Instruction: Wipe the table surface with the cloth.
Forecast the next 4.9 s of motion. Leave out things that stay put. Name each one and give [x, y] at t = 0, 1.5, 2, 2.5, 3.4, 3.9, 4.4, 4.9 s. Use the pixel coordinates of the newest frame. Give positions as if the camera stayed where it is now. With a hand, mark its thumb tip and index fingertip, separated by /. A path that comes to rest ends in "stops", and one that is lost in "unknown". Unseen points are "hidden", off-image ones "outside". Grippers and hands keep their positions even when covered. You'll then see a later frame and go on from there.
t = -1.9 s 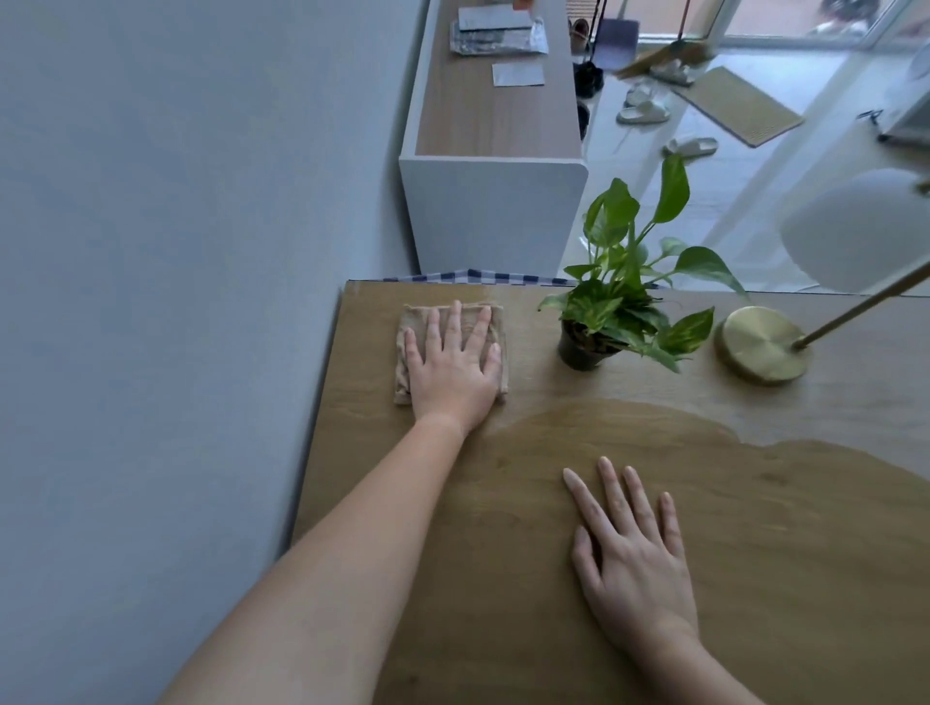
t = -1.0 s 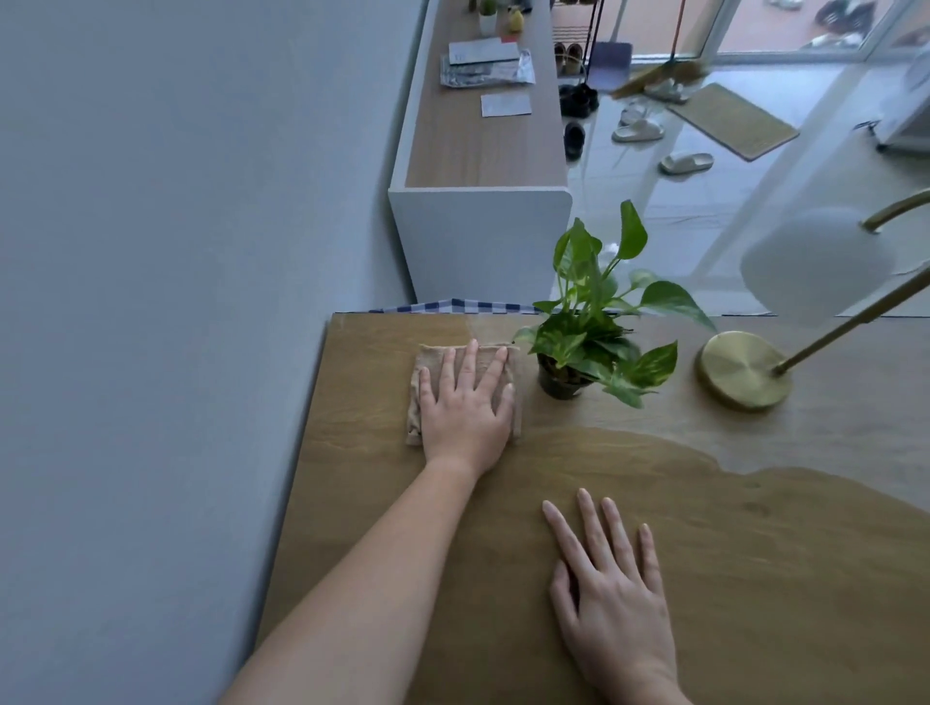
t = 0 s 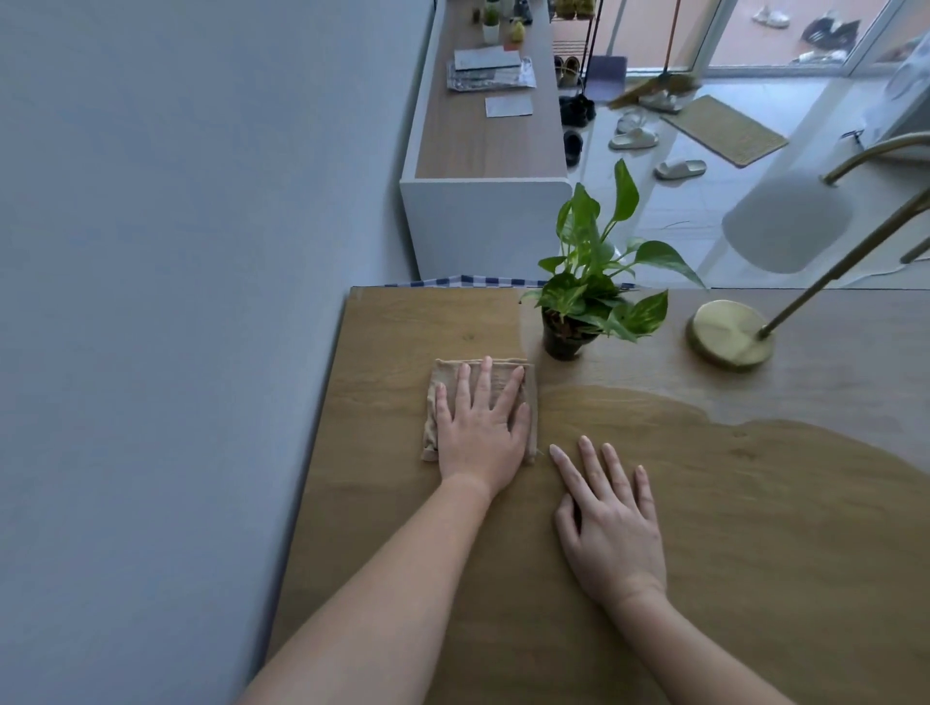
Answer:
folded beige cloth: [481, 410] [374, 308] [349, 438] outside [537, 645] [533, 635] [744, 606] outside
left hand: [524, 403]/[517, 363] [406, 298]/[400, 271] [387, 429]/[381, 388] [352, 679]/[335, 614] [597, 627]/[564, 560] [416, 596]/[400, 539] stops
right hand: [565, 501]/[561, 447] [522, 476]/[525, 424] [526, 473]/[532, 422] [535, 589]/[531, 525] [672, 656]/[657, 591] [468, 643]/[474, 573] [686, 572]/[690, 520] outside/[701, 648]

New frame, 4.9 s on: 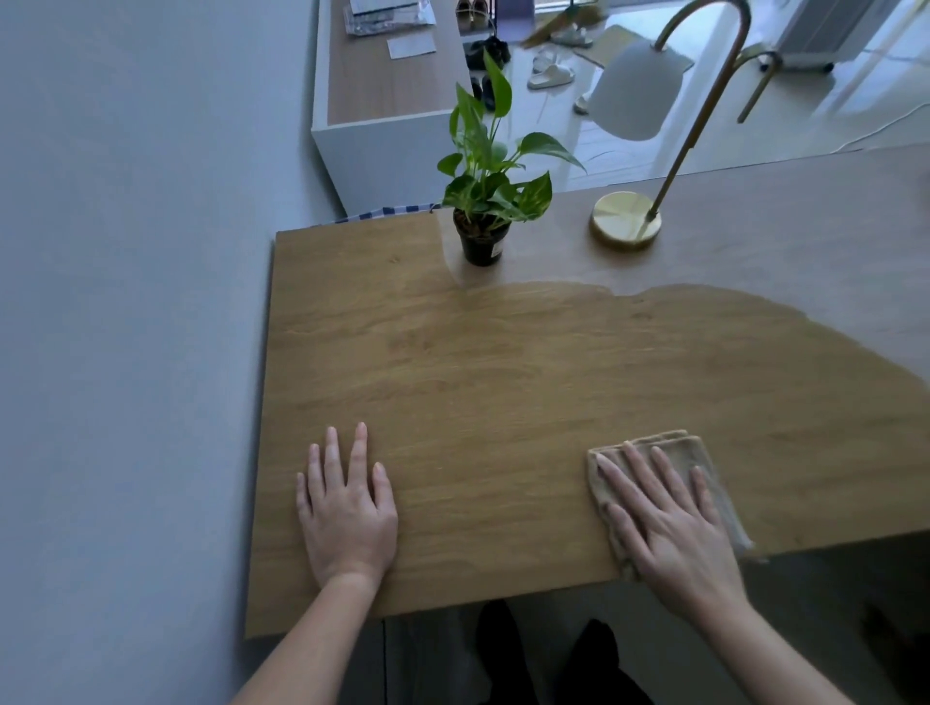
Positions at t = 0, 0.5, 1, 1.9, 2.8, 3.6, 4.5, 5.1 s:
folded beige cloth: [666, 503] [516, 451] [490, 390] [665, 514] [845, 402] [901, 412] [849, 201] [892, 228]
left hand: [378, 467]/[355, 427] [377, 469]/[355, 428] [376, 466]/[352, 427] [395, 467]/[369, 428] [607, 400]/[584, 362] [673, 329]/[648, 297] [669, 327]/[642, 297] [669, 323]/[640, 296]
right hand: [616, 508]/[610, 458] [462, 463]/[461, 412] [436, 390]/[444, 348] [613, 535]/[605, 480] [786, 384]/[794, 349] [843, 418]/[830, 375] [808, 200]/[798, 177] [849, 231]/[832, 207]

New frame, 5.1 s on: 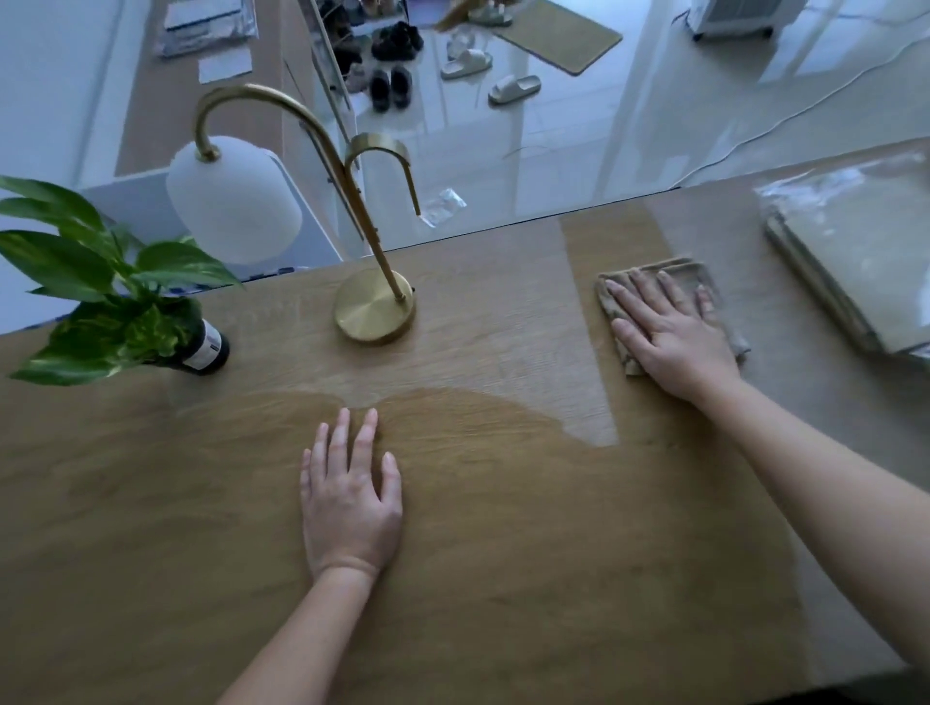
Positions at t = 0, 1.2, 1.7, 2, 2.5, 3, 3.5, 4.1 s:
folded beige cloth: [670, 315] [663, 341] [598, 241] [604, 382] [613, 495] [540, 242] [535, 321] [526, 457]
left hand: [387, 457]/[368, 415] [389, 463]/[370, 418] [389, 460]/[369, 415] [387, 457]/[369, 414] [383, 465]/[366, 418] [385, 461]/[369, 415] [384, 460]/[369, 416] [291, 463]/[267, 425]
right hand: [619, 320]/[613, 282] [610, 342]/[608, 303] [550, 244]/[549, 213] [549, 388]/[548, 343] [558, 498]/[554, 444] [492, 235]/[496, 209] [481, 325]/[485, 287] [472, 455]/[471, 406]

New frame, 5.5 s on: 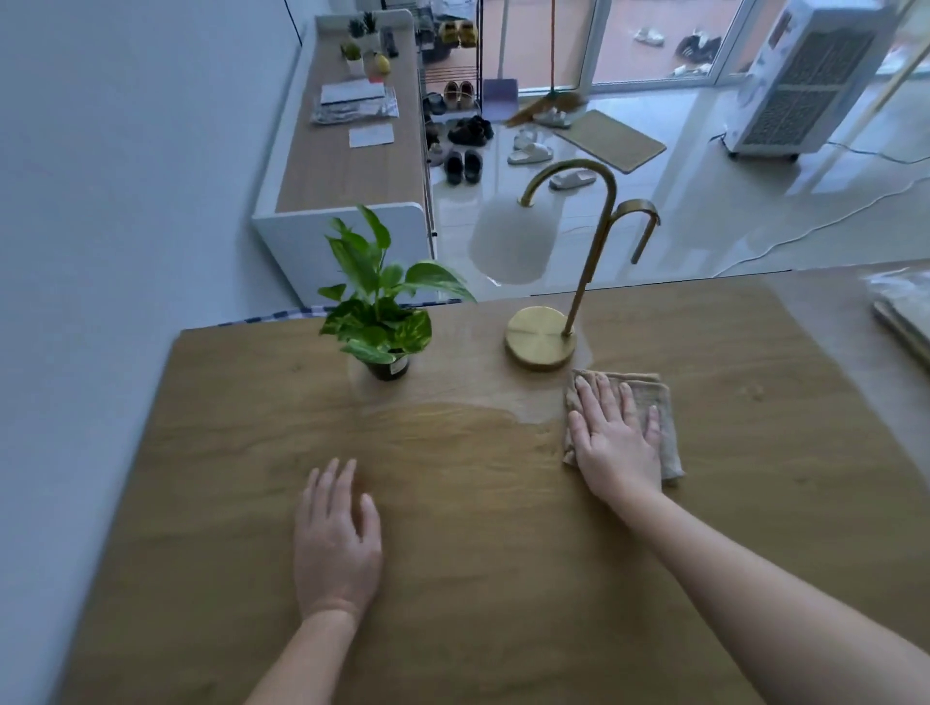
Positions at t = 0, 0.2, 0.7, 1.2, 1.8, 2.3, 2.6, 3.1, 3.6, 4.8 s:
folded beige cloth: [622, 424] [557, 445] [477, 398] [465, 332] [470, 382] [585, 440] [636, 399] [615, 311] [634, 379] [333, 436]
left hand: [362, 499]/[349, 469] [298, 524]/[276, 493] [305, 520]/[280, 485] [304, 518]/[282, 481] [303, 520]/[282, 485] [419, 494]/[405, 457] [480, 473]/[464, 430] [477, 468]/[465, 424] [459, 474]/[449, 436] [249, 551]/[229, 515]
right hand: [576, 411]/[583, 376] [512, 438]/[518, 398] [440, 391]/[443, 360] [423, 342]/[429, 298] [435, 375]/[439, 347] [549, 432]/[548, 397] [601, 389]/[598, 359] [582, 302]/[578, 281] [599, 372]/[596, 342] [292, 442]/[292, 408]

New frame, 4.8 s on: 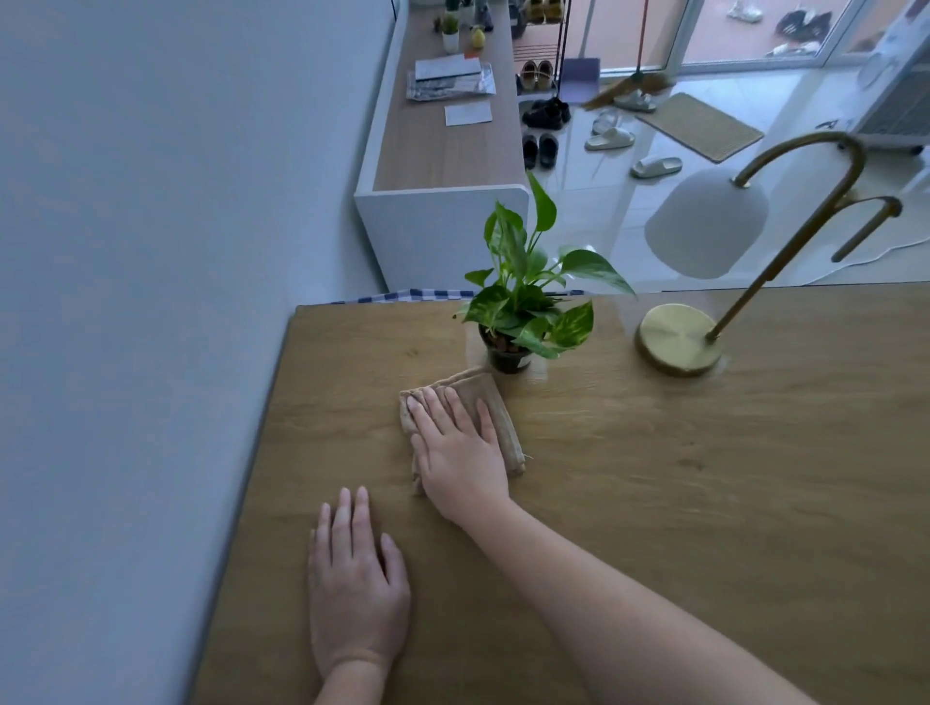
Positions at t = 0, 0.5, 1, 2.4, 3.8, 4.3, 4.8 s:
folded beige cloth: [461, 427] [441, 340] [436, 389] [595, 319] outside [682, 636] [747, 627]
left hand: [382, 539]/[357, 499] [383, 535]/[359, 493] [380, 536]/[356, 494] [445, 528]/[427, 481] [523, 701]/[494, 628] [525, 704]/[498, 631] [389, 697]/[364, 639]
right hand: [422, 430]/[418, 394] [403, 334]/[404, 308] [397, 393]/[393, 362] [549, 311]/[559, 284] outside/[677, 668] [625, 656]/[632, 580] [687, 636]/[692, 567]

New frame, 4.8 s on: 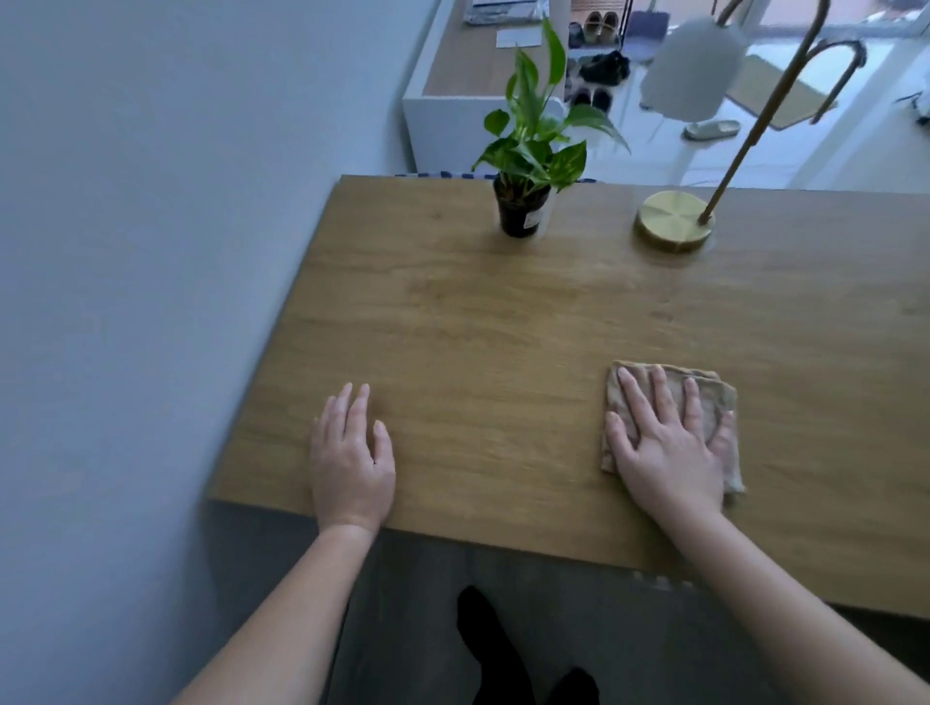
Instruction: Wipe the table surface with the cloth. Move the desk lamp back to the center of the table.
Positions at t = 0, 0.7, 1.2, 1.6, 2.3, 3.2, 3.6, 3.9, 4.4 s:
folded beige cloth: [673, 426] [386, 408] [404, 312] [411, 445] [577, 477] stops
left hand: [376, 424]/[362, 391] [272, 422]/[267, 394] [268, 416]/[267, 390] [276, 415]/[264, 392] [417, 417]/[407, 377] [557, 328]/[566, 310] [687, 102]/[682, 74] outside outside
right hand: [617, 414]/[632, 369] [332, 435]/[329, 391] [352, 309]/[367, 279] [354, 467]/[355, 416] [514, 475]/[534, 421] [658, 362]/[652, 363] [734, 203]/[747, 199] [718, 161]/[719, 166] [724, 177]/[717, 198]

